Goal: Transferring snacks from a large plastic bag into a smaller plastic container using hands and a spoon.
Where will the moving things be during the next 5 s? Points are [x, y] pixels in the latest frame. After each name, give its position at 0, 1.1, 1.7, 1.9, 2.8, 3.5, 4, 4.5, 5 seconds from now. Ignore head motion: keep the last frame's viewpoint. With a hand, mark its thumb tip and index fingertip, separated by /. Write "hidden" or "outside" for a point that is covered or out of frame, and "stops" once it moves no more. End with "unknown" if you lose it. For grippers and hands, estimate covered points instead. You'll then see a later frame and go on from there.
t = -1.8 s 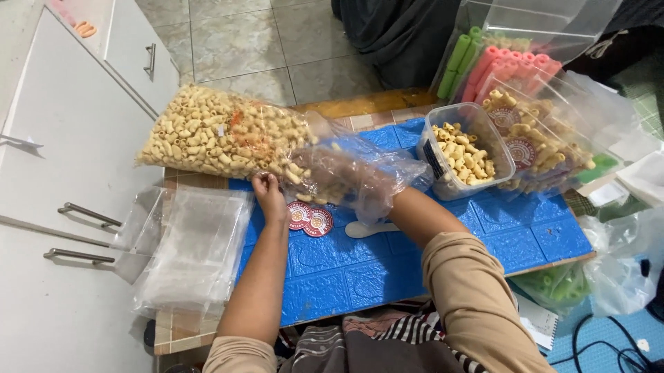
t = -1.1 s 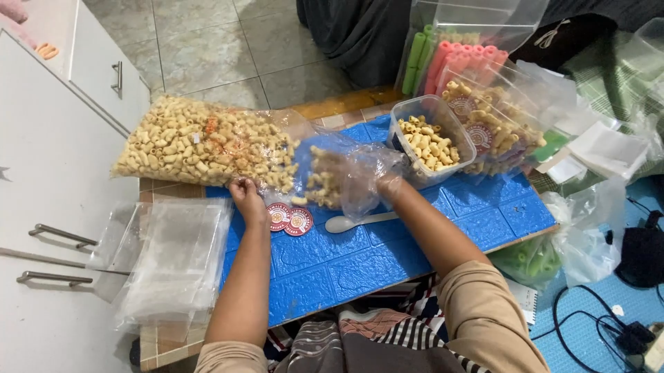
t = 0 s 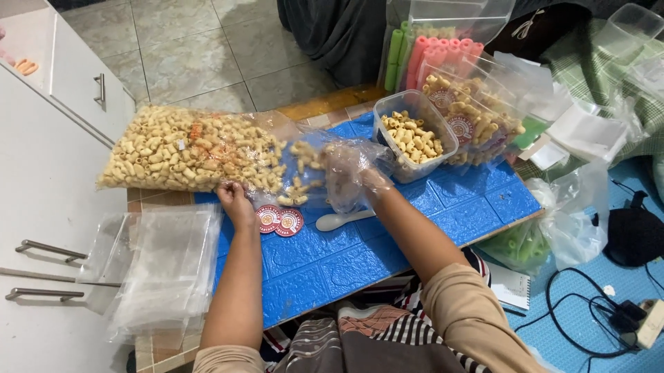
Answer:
right hand: [321, 159]/[320, 150] [419, 104]/[416, 95] [352, 165]/[348, 180] [341, 176]/[343, 178] [306, 210]/[290, 196] [321, 196]/[310, 196] [319, 160]/[318, 169] [361, 172]/[367, 162] [410, 104]/[412, 94]

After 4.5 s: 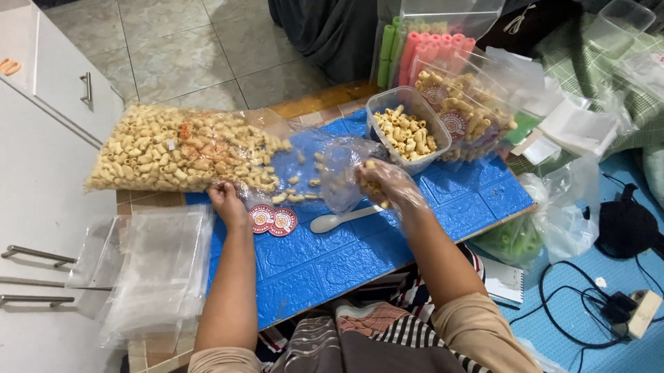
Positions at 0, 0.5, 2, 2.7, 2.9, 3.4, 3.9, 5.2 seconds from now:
right hand: [356, 170]/[363, 159] [405, 100]/[407, 91] [258, 182]/[255, 171] [333, 179]/[315, 169] [318, 206]/[296, 181] [299, 185]/[291, 176] [321, 155]/[324, 152] [390, 104]/[392, 88]

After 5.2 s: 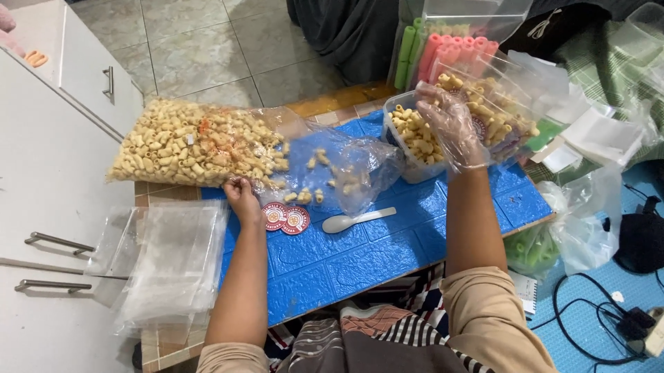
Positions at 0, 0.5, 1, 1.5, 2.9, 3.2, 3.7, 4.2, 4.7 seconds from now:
left hand: [243, 178]/[239, 179] [243, 178]/[239, 178] [241, 179]/[238, 179] [242, 180]/[239, 180] [239, 179]/[236, 179] [238, 173]/[233, 174] [240, 172]/[231, 178] [232, 172]/[227, 176] [223, 174]/[223, 176]
right hand: [413, 107]/[414, 91] [419, 144]/[413, 143] [352, 176]/[350, 170] [309, 206]/[285, 158] [346, 177]/[341, 175] [377, 175]/[377, 172] [410, 114]/[413, 98] [366, 197]/[369, 176] [344, 135]/[349, 136]

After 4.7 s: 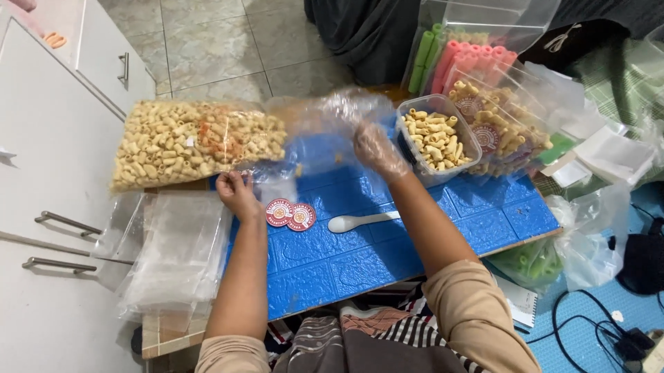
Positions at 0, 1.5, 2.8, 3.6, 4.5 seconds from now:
clear plastic container: [437, 139] [437, 139] [355, 175] [349, 180] [349, 180]
white plastic spoon: [360, 221] [406, 142] [363, 166] stops
left hand: [230, 172]/[231, 174] [243, 169]/[240, 173] [245, 167]/[241, 171] [259, 175]/[249, 171] [197, 227]/[196, 220]
right hand: [353, 138]/[358, 140] [418, 145]/[424, 147] [353, 190]/[351, 184] [401, 127]/[399, 138] [392, 132]/[392, 145]

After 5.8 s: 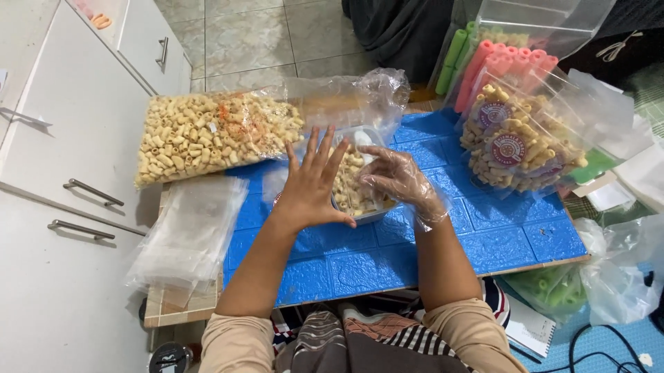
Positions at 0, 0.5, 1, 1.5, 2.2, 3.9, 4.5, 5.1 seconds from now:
white plastic spoon: [366, 145] [366, 145] [366, 145] [366, 145] [366, 145] [367, 163] [366, 154] [403, 143]
small clear plastic pouch: [337, 178] [329, 175] [324, 174] [314, 178] [315, 179] [316, 175] [302, 177] [292, 177]
left hand: [360, 228]/[346, 139] [338, 213]/[323, 145] [337, 202]/[320, 150] [341, 201]/[329, 159] [343, 206]/[327, 158] [332, 196]/[310, 146] [318, 195]/[287, 141] [308, 192]/[279, 137]
right hand: [366, 183]/[360, 146] [354, 175]/[340, 150] [354, 168]/[356, 152] [336, 186]/[328, 169] [338, 202]/[322, 151] [354, 187]/[350, 171] [380, 186]/[382, 165] [427, 115]/[445, 97]

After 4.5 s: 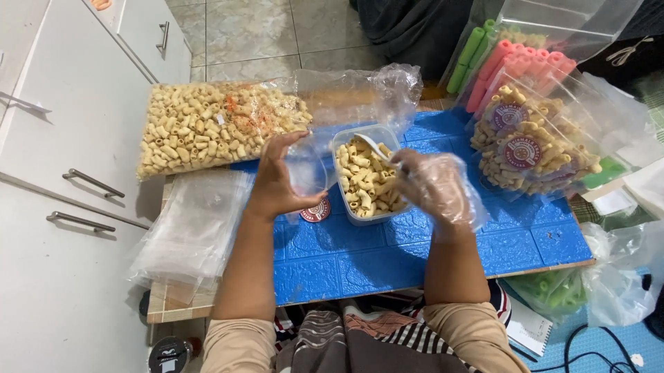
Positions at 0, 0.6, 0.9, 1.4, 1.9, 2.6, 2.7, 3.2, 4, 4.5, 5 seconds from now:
white plastic spoon: [381, 153] [424, 143] [400, 144] [404, 141] [399, 137] [339, 168] [339, 167] [334, 189] [337, 174] [338, 165] [333, 180]
small clear plastic pouch: [310, 174] [301, 174] [309, 172] [314, 171] [320, 172] [317, 185] [317, 185] [319, 194] [327, 193] [326, 187] [326, 203]
left hand: [326, 193]/[297, 136] [316, 190]/[289, 133] [319, 197]/[301, 135] [327, 200]/[306, 137] [332, 201]/[311, 138] [337, 208]/[316, 143] [337, 212]/[315, 142] [338, 213]/[319, 144] [327, 235]/[325, 141] [281, 153]/[281, 145] [331, 244]/[335, 147]
right hand: [390, 185]/[392, 163] [446, 115]/[466, 96] [409, 127]/[414, 118] [418, 125]/[426, 117] [422, 121]/[433, 116] [373, 171]/[363, 176] [374, 171]/[364, 176] [354, 189]/[346, 190] [360, 181]/[357, 181] [378, 170]/[370, 169] [361, 183]/[355, 182]

